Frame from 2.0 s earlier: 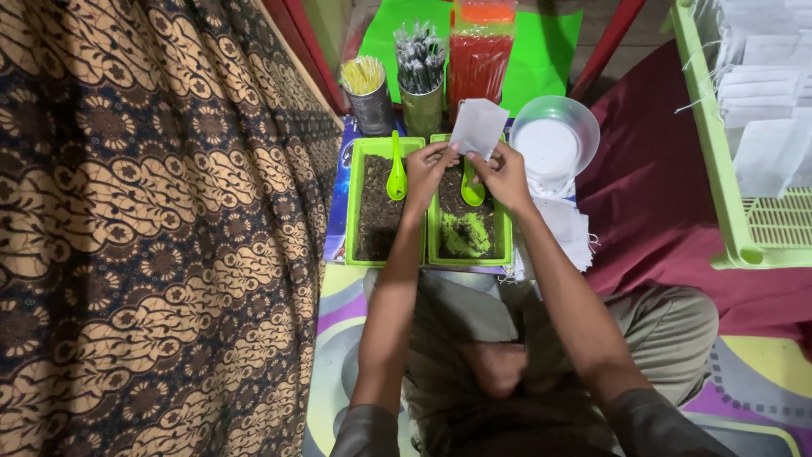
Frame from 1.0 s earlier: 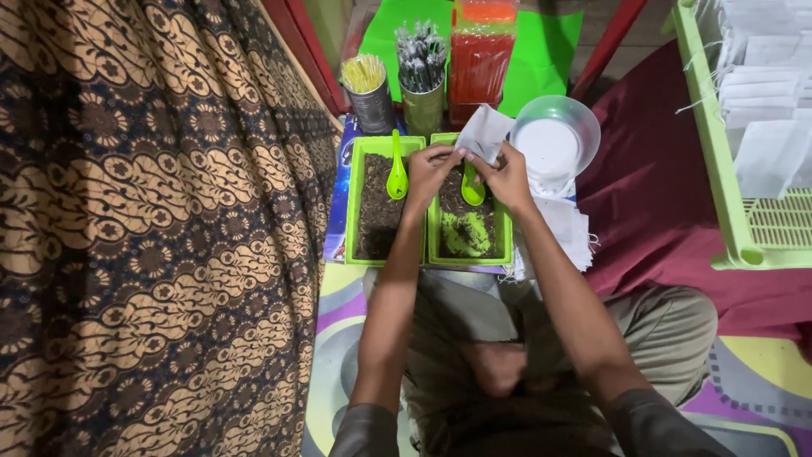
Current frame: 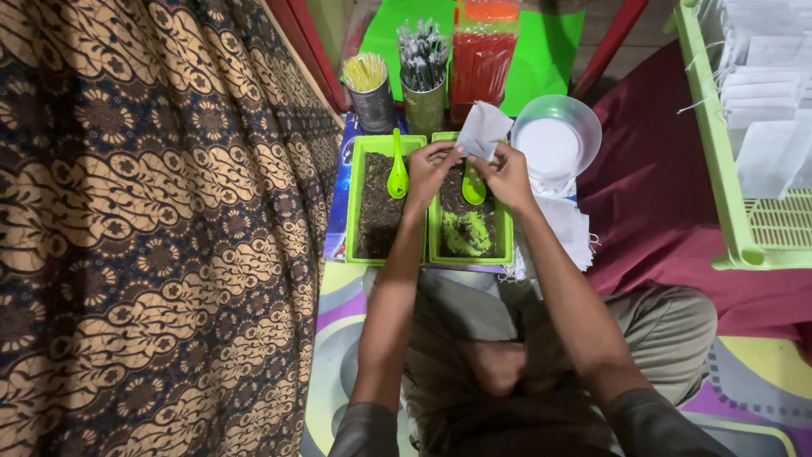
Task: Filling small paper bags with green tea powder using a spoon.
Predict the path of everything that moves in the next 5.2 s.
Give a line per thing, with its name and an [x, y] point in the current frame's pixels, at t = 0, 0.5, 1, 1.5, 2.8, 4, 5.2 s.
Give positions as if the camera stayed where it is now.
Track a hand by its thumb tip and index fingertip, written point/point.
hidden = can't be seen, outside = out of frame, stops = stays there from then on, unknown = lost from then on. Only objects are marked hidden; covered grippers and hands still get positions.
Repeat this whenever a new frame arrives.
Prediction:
small white paper bag: [483, 131] [474, 134] [475, 139] [463, 138] [468, 152] stops

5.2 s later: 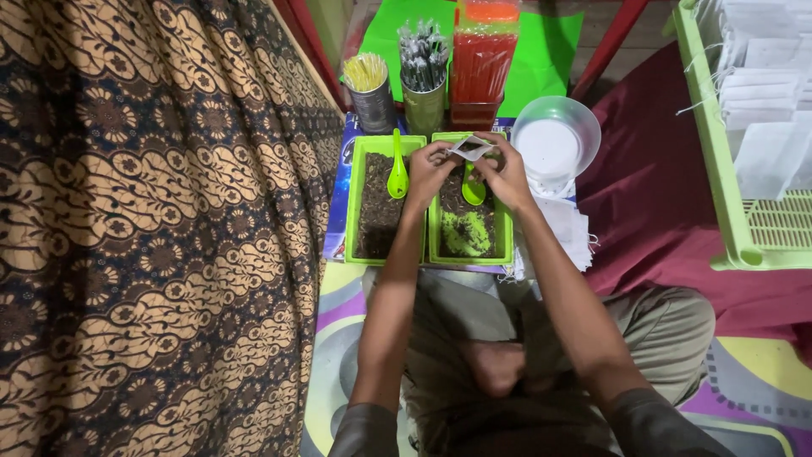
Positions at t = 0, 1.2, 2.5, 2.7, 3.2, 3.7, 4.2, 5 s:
small white paper bag: [471, 149] [476, 134] [474, 136] [472, 132] [470, 131] [470, 131] [474, 132] [471, 160]
right hand: [476, 155]/[476, 132] [484, 141]/[476, 155] [473, 165]/[475, 147] [471, 164]/[475, 144] [472, 163]/[473, 147] [471, 163]/[473, 148] [472, 161]/[471, 143] [478, 162]/[473, 138]

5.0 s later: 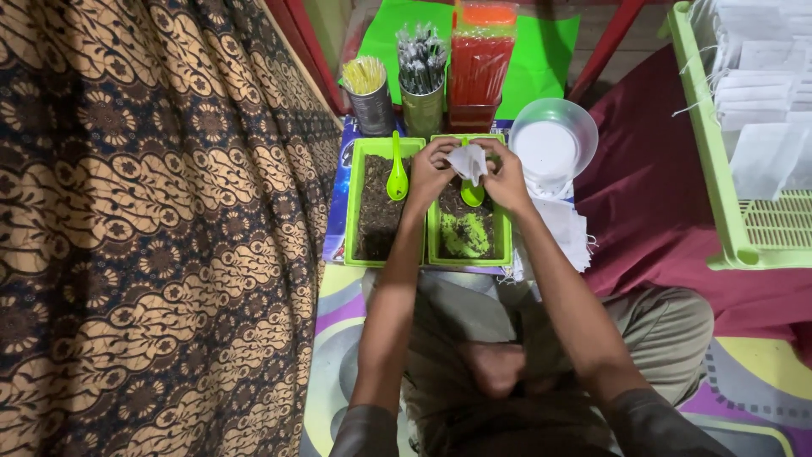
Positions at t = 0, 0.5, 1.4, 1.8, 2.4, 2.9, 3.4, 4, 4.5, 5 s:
small white paper bag: [469, 161] [471, 163] [478, 129] [475, 137] [480, 134] [477, 134] [478, 134] [476, 135] [475, 136] [466, 128]
right hand: [477, 164]/[471, 139] [476, 167]/[474, 142] [473, 159]/[478, 142] [476, 158]/[475, 144] [476, 159]/[476, 150] [473, 157]/[476, 150] [475, 154]/[474, 153] [470, 158]/[473, 154] [472, 158]/[471, 157] [477, 157]/[474, 147]

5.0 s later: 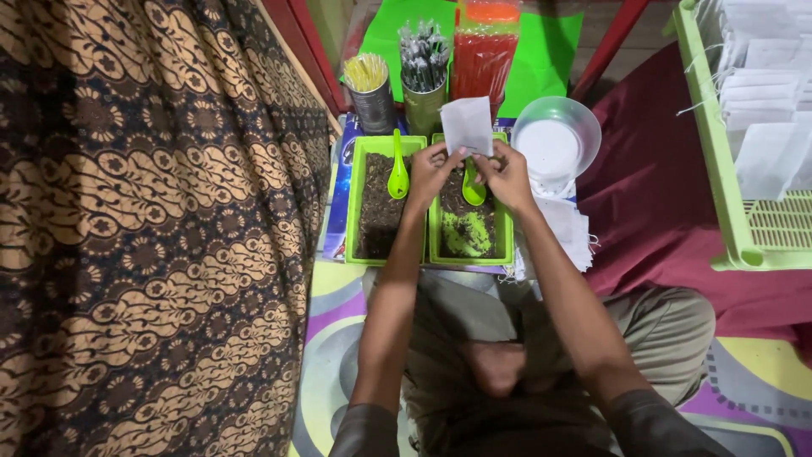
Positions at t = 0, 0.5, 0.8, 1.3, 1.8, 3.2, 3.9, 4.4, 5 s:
small white paper bag: [467, 127] [473, 130] [475, 131] [473, 131] [474, 133] [471, 143] [475, 140] [470, 140] [480, 136]
right hand: [478, 156]/[475, 146] [479, 155]/[480, 143] [482, 149]/[480, 150] [481, 150]/[481, 153] [476, 155]/[476, 147] [464, 168]/[470, 150] [465, 161]/[472, 151] [471, 156]/[475, 149] [478, 156]/[476, 156]

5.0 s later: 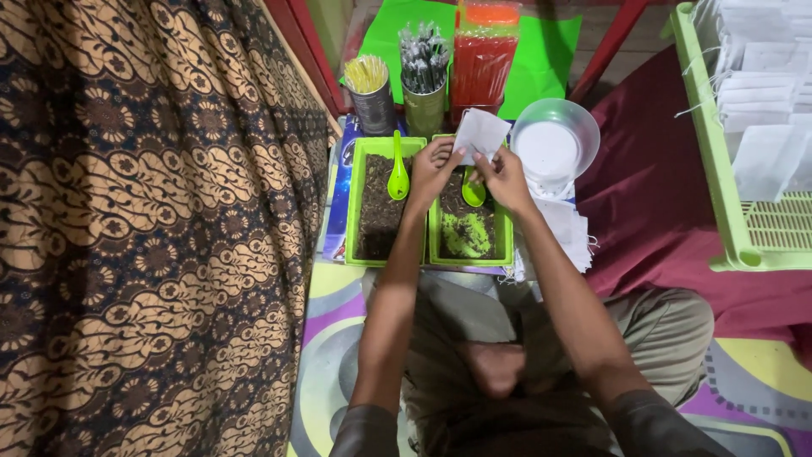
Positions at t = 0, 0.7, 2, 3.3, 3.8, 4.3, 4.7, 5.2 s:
small white paper bag: [480, 136] [473, 140] [473, 147] [456, 151] stops
green plastic spoon: [473, 188] [473, 188] [473, 188] [473, 181] [473, 183] [486, 170] [473, 171] [484, 163]
left hand: [463, 148]/[460, 141] [460, 147]/[459, 147] [468, 154]/[456, 143] [446, 141]/[453, 133] stops
right hand: [477, 156]/[475, 155] [483, 150]/[480, 148] [473, 155]/[481, 159] [480, 161]/[482, 155] [478, 172]/[481, 164] [495, 155]/[496, 157] [485, 167]/[484, 162] [504, 159]/[501, 154]

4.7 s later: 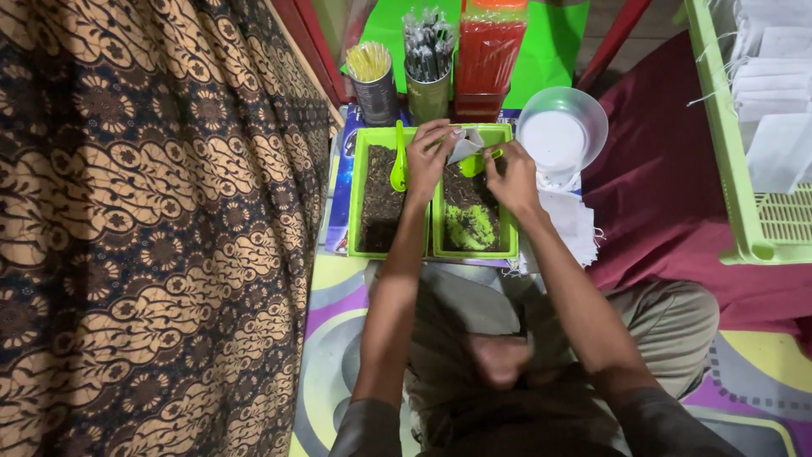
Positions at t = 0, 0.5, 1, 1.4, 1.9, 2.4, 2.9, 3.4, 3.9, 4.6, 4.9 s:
small white paper bag: [464, 145] [463, 141] [469, 145] [470, 151] [468, 153] [468, 147] [454, 150] [471, 123] [476, 127] stops
green plastic spoon: [476, 163] [487, 155] [515, 121] [508, 123] [495, 123] [492, 165] [477, 175] stops
left hand: [456, 133]/[458, 126] [455, 134]/[454, 129] [464, 142]/[459, 136] [467, 145]/[463, 139] [467, 146]/[461, 138] [455, 135]/[454, 129] [445, 135]/[451, 127] [454, 136]/[452, 126] [468, 146]/[462, 138] [469, 147]/[463, 150] [467, 151]/[460, 149]
right hand: [488, 158]/[487, 154] [508, 151]/[504, 146] [539, 117]/[538, 113] [531, 117]/[528, 114] [511, 125]/[506, 119] [504, 142]/[511, 113] [467, 175]/[474, 130] [469, 150]/[475, 150] [470, 146]/[477, 150] [477, 150]/[479, 136] [469, 156]/[477, 138]

